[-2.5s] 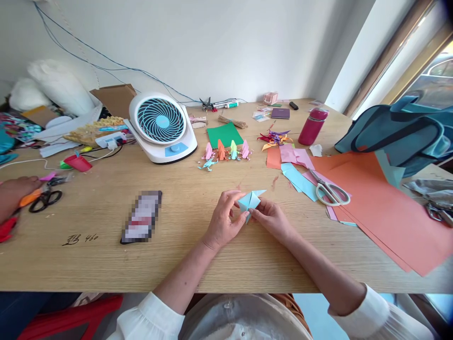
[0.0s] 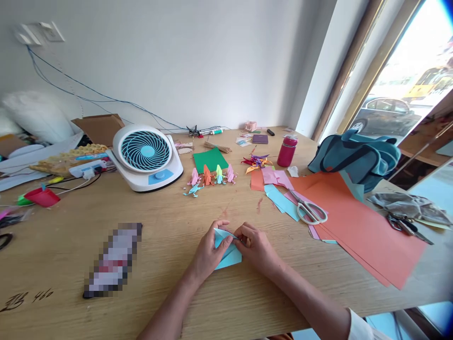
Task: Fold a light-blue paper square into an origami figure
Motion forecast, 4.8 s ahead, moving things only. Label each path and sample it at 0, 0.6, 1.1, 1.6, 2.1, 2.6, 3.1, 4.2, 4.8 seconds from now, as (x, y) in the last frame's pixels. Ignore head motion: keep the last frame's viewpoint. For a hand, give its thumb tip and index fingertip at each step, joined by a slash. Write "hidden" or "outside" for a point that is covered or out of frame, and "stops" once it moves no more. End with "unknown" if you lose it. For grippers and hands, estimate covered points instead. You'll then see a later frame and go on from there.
light-blue folded origami paper: (228, 250) (228, 238) (235, 236) (238, 236) (237, 236) (239, 237) (243, 240) (239, 254) (240, 257)
left hand: (231, 236)/(228, 224) (231, 248)/(229, 220) (234, 248)/(234, 229) (236, 249)/(239, 227) (236, 249)/(236, 224) (235, 249)/(239, 223) (235, 253)/(244, 225) (242, 223)/(248, 230) (246, 225)/(252, 241)
right hand: (234, 239)/(237, 244) (237, 234)/(238, 238) (238, 229)/(240, 234) (239, 227)/(241, 232) (238, 228)/(240, 227) (240, 223)/(242, 224) (244, 218)/(247, 221) (243, 221)/(245, 225) (244, 222)/(247, 225)

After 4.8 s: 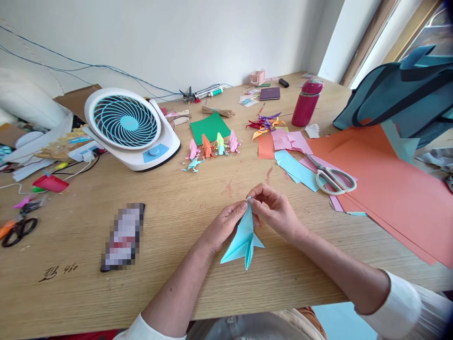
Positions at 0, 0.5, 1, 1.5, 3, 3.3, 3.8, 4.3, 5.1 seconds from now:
light-blue folded origami paper: (243, 238) (241, 236) (240, 237) (241, 240) (244, 241) (249, 233) (261, 228) (259, 225) (249, 219)
left hand: (250, 203)/(258, 219) (252, 203)/(255, 224) (250, 203)/(252, 221) (251, 204)/(253, 224) (253, 204)/(256, 219) (251, 207)/(263, 209) (261, 221)/(265, 214) (257, 216)/(262, 216) (252, 207)/(262, 204)
right hand: (247, 200)/(251, 202) (248, 196)/(251, 201) (249, 197)/(249, 201) (249, 200)/(249, 202) (248, 201)/(250, 205) (255, 193)/(257, 198) (255, 195)/(259, 200) (255, 198)/(257, 202) (261, 198)/(259, 200)

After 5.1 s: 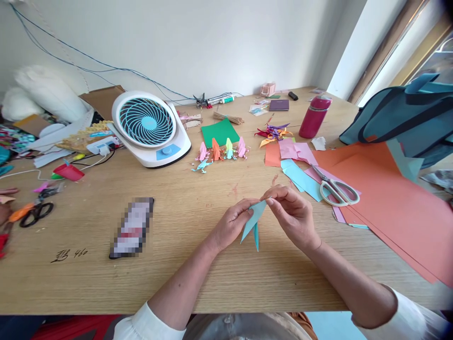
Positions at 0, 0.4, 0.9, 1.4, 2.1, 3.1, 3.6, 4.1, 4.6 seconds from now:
light-blue folded origami paper: (254, 220) (252, 222) (257, 226) (259, 226) (257, 225) (248, 216) (249, 216) (246, 213) (253, 214)
left hand: (258, 209)/(267, 208) (257, 208)/(265, 208) (261, 211)/(264, 207) (261, 213)/(266, 210) (261, 213)/(266, 210) (251, 201)/(260, 198) (254, 205)/(259, 202) (256, 209)/(254, 206) (250, 204)/(258, 201)
right hand: (267, 201)/(266, 202) (262, 208)/(261, 210) (258, 210)/(253, 210) (260, 205)/(259, 207) (259, 208)/(257, 209) (254, 216)/(249, 214) (255, 214)/(246, 204) (253, 215)/(246, 205) (258, 202)/(257, 197)

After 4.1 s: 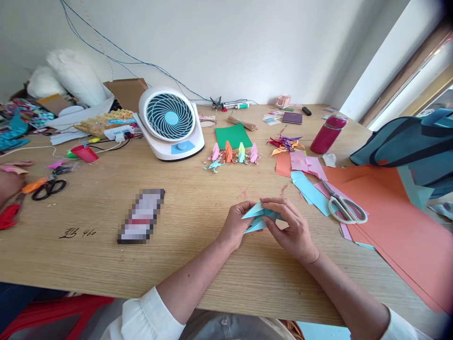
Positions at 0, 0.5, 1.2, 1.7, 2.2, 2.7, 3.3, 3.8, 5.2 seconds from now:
light-blue folded origami paper: (258, 216) (264, 218) (266, 221) (268, 223) (268, 216) (271, 209) (275, 225) (261, 218) (260, 218)
left hand: (269, 213)/(266, 210) (263, 208)/(271, 207) (264, 212)/(277, 209) (265, 212)/(273, 213) (263, 208)/(266, 210) (266, 211)/(268, 202) (267, 220)/(268, 222) (258, 219)/(252, 216) (249, 248)/(262, 227)
right hand: (266, 219)/(261, 208) (271, 207)/(270, 202) (274, 210)/(272, 207) (274, 211)/(273, 210) (279, 205)/(276, 205) (283, 201)/(283, 202) (272, 212)/(269, 214) (268, 214)/(261, 208) (274, 250)/(260, 243)

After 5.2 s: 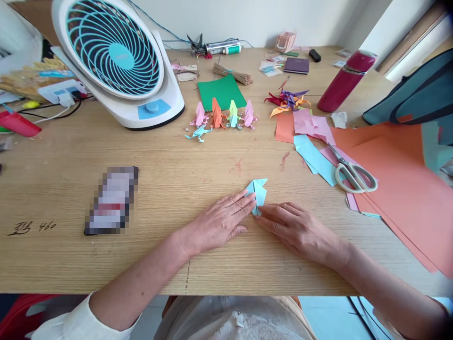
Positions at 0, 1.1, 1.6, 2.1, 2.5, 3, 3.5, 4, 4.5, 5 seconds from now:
left hand: (244, 227)/(259, 204) (257, 211)/(260, 213) (252, 215)/(259, 217) (239, 208)/(252, 201) (239, 211)/(251, 197) (242, 221)/(252, 196) (253, 179)/(256, 160) (262, 172)/(260, 152) stops
right hand: (273, 229)/(257, 221) (277, 227)/(259, 225) (277, 229)/(258, 224) (276, 229)/(260, 224) (276, 229)/(261, 225) (274, 230)/(260, 228) (273, 229)/(262, 230) (273, 229)/(260, 227) (268, 226)/(252, 218) (268, 227)/(251, 219)

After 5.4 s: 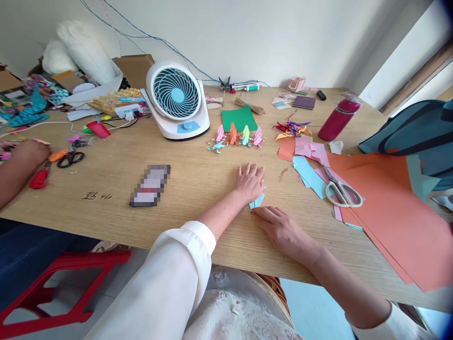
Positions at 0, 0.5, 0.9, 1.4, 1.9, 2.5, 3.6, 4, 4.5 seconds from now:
light-blue folded origami paper: (256, 201) (255, 207) (255, 212) (256, 205) (257, 204) (247, 188) (256, 177) (255, 179) (252, 182)
left hand: (262, 179)/(263, 167) (273, 188)/(275, 178) (273, 193)/(272, 177) (267, 183)/(267, 166) (259, 182)/(264, 173) (252, 168)/(244, 184) (251, 170)/(245, 181) (250, 169)/(243, 182) (250, 169)/(237, 182)
right hand: (262, 223)/(250, 220) (262, 224)/(253, 227) (262, 231)/(251, 232) (272, 196)/(270, 190) (257, 202)/(262, 200) (246, 182)/(251, 190) (250, 187)/(253, 197) (246, 193)/(249, 201) (245, 195)/(250, 205)

